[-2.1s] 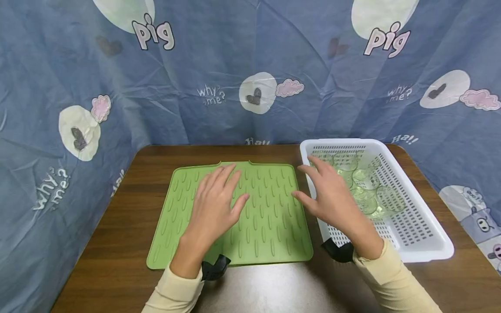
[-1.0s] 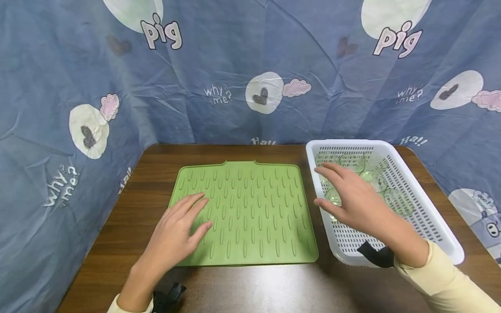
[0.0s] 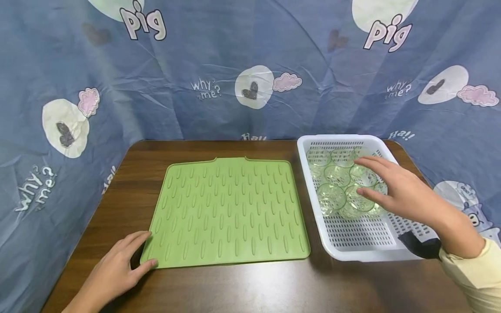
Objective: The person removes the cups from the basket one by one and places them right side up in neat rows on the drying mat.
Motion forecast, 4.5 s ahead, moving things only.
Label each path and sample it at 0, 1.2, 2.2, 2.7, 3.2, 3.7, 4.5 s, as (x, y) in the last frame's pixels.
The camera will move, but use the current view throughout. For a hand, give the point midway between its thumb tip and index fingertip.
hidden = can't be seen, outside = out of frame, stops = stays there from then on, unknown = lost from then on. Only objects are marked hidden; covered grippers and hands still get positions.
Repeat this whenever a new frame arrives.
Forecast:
right hand: (346, 176) (383, 193) (371, 193) (368, 194) stops

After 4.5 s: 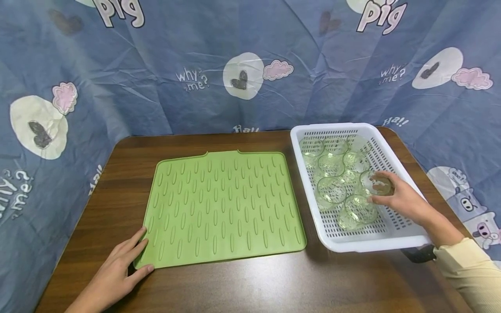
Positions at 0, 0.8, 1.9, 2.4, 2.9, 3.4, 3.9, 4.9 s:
clear green glass cup: (373, 186) (388, 178) (376, 149) (353, 133) (313, 132) (273, 130) (256, 136) (231, 144)
right hand: (361, 184) (377, 174) (366, 146) (341, 127) (301, 126) (262, 126) (246, 131) (222, 140)

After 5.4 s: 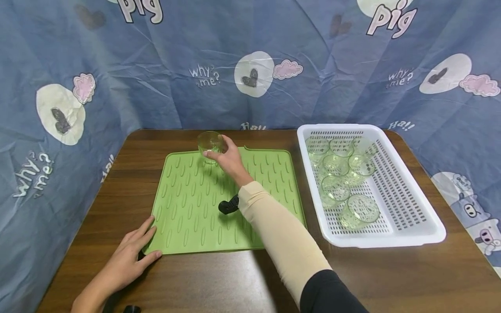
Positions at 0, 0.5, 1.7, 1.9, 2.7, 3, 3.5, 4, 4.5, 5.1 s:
clear green glass cup: (211, 148) (189, 157) (179, 161) stops
right hand: (205, 143) (184, 152) (174, 156) (173, 157) (174, 157) (174, 156) (170, 145) (178, 160) (234, 178) (342, 181)

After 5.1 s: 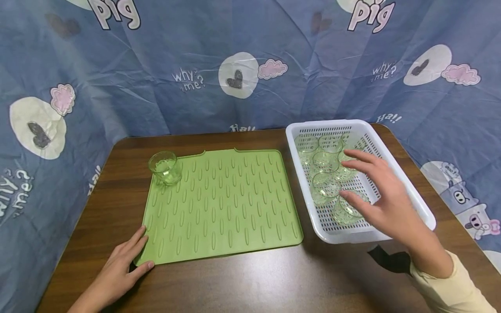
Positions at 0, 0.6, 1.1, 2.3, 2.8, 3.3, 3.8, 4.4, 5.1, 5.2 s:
clear green glass cup: (351, 208) (351, 208) (351, 208) (351, 208) (352, 204) (353, 204) (352, 204) (355, 199) (372, 180) (372, 181)
right hand: (331, 176) (365, 188) (361, 184) (343, 199) (342, 199) (343, 200) (343, 201) (344, 198) (361, 177) (362, 178)

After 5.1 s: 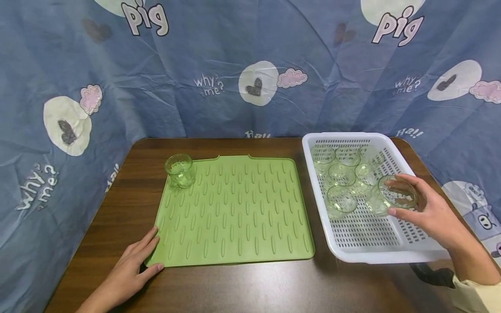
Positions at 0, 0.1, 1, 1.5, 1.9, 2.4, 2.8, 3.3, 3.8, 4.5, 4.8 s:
clear green glass cup: (392, 197) (392, 197) (393, 180) (368, 165) (354, 161) (322, 150) (302, 141) (268, 136) (241, 142) (220, 157) (216, 166)
right hand: (380, 192) (380, 193) (380, 179) (356, 164) (342, 160) (311, 146) (292, 137) (257, 132) (230, 137) (210, 153) (206, 159)

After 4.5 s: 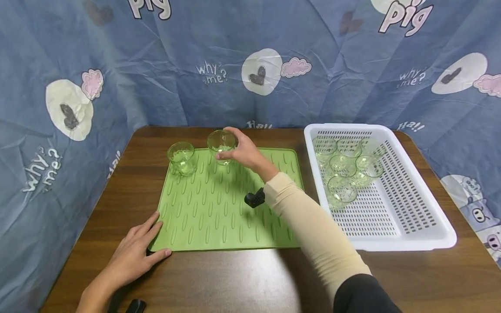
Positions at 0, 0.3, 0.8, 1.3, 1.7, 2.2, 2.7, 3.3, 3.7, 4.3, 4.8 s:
clear green glass cup: (222, 147) (218, 155) (214, 158) stops
right hand: (212, 143) (208, 149) (205, 152) (204, 153) (202, 153) (203, 153) (203, 145) (206, 135) (222, 140) (314, 133) (365, 147)

